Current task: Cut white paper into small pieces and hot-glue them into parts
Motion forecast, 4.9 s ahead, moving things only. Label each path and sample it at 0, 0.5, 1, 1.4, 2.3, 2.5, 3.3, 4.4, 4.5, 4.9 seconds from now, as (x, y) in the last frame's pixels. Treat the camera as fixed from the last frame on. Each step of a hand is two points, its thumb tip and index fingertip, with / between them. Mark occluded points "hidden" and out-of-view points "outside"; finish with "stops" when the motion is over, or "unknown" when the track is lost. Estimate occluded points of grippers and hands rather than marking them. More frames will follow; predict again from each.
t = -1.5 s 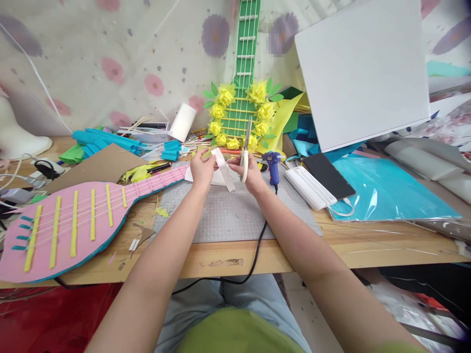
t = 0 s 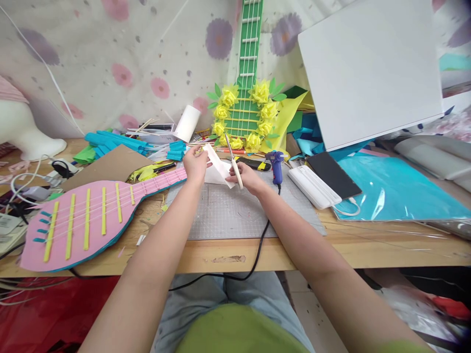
white-handled scissors: (234, 163) (231, 167) (231, 169) (232, 169) (232, 182) stops
white paper strip: (219, 165) (218, 173) (219, 178) (218, 177) (198, 170) (199, 171) (200, 172) stops
left hand: (208, 152)/(202, 144) (198, 158)/(200, 159) (219, 177)/(220, 176) (220, 177)/(216, 174) (198, 168)/(190, 166) (198, 169)/(190, 166) (199, 169)/(189, 167) (199, 170)/(190, 168) (200, 170)/(190, 167) (205, 170)/(197, 166)
right hand: (227, 181)/(232, 171) (225, 185)/(229, 177) (224, 189)/(230, 180) (227, 189)/(232, 179) (230, 191)/(238, 194) (231, 189)/(240, 192) (231, 189)/(241, 191) (232, 189)/(244, 189) (232, 189)/(244, 190) (229, 188)/(240, 189)

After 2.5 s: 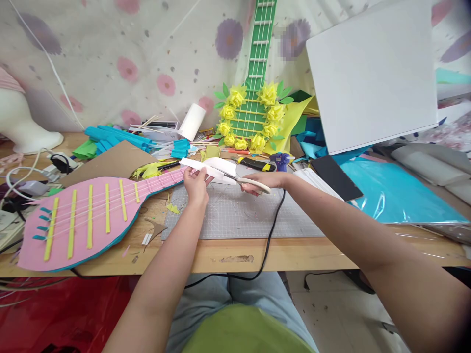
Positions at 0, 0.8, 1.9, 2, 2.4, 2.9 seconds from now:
left hand: (205, 168)/(197, 165) (206, 168)/(196, 166) (206, 169)/(196, 166) (207, 169)/(197, 166) (213, 169)/(204, 165) (215, 170)/(207, 162)

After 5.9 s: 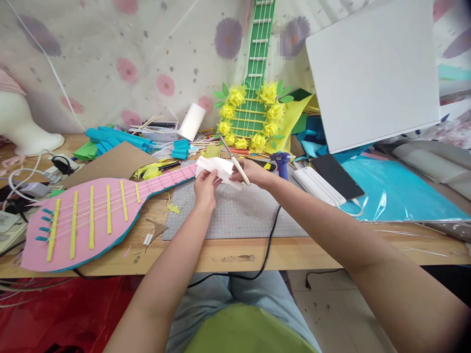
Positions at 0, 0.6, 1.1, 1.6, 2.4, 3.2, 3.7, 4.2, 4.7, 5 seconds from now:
white-handled scissors: (235, 162) (249, 173) (254, 182) (242, 180) (240, 179) (241, 179) (242, 177) (236, 176) stops
right hand: (229, 181)/(232, 171) (246, 182)/(251, 181) (255, 190)/(260, 192) (239, 191)/(246, 190) (237, 188)/(247, 186) (238, 188)/(249, 186) (239, 187)/(248, 187) (233, 185)/(241, 187) stops

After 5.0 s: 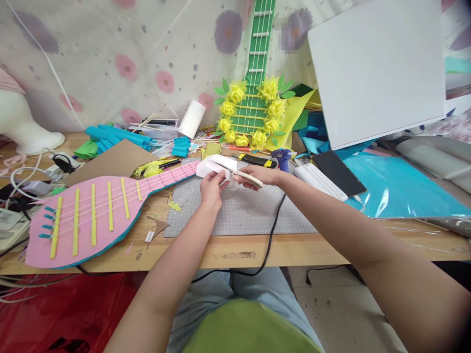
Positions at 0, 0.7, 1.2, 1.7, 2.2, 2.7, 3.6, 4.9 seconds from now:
white-handled scissors: (237, 174) (240, 172) (239, 174) (238, 175) (237, 174) (239, 175) (239, 173) (251, 187)
white paper strip: (217, 171) (218, 170) (219, 170) (218, 170) (216, 171) (218, 170) (221, 172) (228, 158)
left hand: (225, 170)/(220, 171) (227, 172)/(221, 167) (229, 172)/(221, 169) (228, 172)/(220, 168) (228, 172)/(220, 169) (229, 172)/(222, 169) (232, 174)/(225, 170) (226, 156)/(222, 150)
right hand: (232, 179)/(242, 184) (237, 181)/(247, 185) (236, 183)/(245, 186) (234, 183)/(244, 185) (233, 182)/(242, 184) (236, 184)/(244, 185) (235, 181)/(244, 184) (226, 167)/(227, 163)

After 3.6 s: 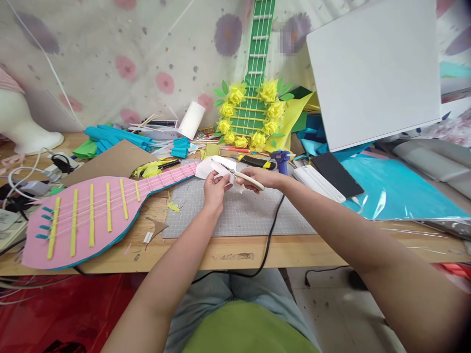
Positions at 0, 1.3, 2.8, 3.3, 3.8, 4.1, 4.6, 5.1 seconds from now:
white-handled scissors: (238, 175) (250, 188) (250, 188) (251, 188) (250, 166) (237, 159) (228, 145) (245, 157)
white paper strip: (220, 173) (227, 159) (246, 161) (238, 163) stops
white paper sheet: (210, 166) (210, 166) (211, 147) (204, 163) (202, 170) (214, 178) (215, 177) (206, 168)
left hand: (231, 175)/(224, 171) (225, 157)/(221, 151) (206, 146)/(208, 142) (201, 162)/(198, 157) (198, 167)/(193, 160) (210, 174)/(205, 160) (220, 187)/(220, 182) (212, 177)/(209, 173)
right hand: (234, 182)/(243, 185) (225, 168)/(227, 164) (252, 162)/(250, 158) (265, 197)/(261, 188) (246, 174)/(245, 171) (219, 169)/(227, 168) (218, 163)/(224, 155) (231, 170)/(237, 169)

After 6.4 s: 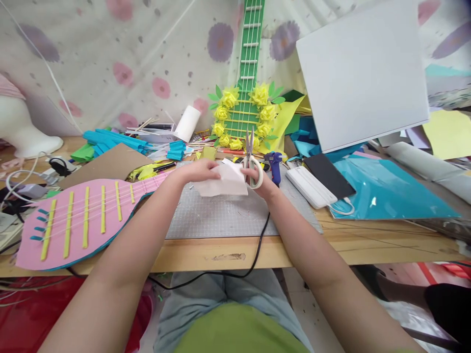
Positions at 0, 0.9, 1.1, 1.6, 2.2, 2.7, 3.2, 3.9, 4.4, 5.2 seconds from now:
white-handled scissors: (249, 161) (225, 180) (222, 178) (223, 179) (222, 179) (222, 178) (222, 177) (223, 176) (223, 177) (220, 179)
white paper sheet: (222, 181) (183, 168) (187, 172) stops
left hand: (214, 172)/(219, 166) (180, 168)/(174, 160) (185, 171)/(178, 163) (191, 174)/(179, 162) (191, 174)/(176, 162) (191, 173)/(175, 161) (190, 173)/(177, 161) (191, 172)/(176, 161) (191, 173)/(176, 161) (192, 174)/(185, 163)
right hand: (241, 169)/(242, 171) (225, 185)/(228, 196) (221, 179)/(224, 192) (220, 182)/(227, 194) (218, 183)/(226, 193) (218, 185)/(226, 192) (220, 185)/(227, 190) (220, 184)/(230, 188) (222, 185)/(231, 188) (217, 188)/(225, 190)

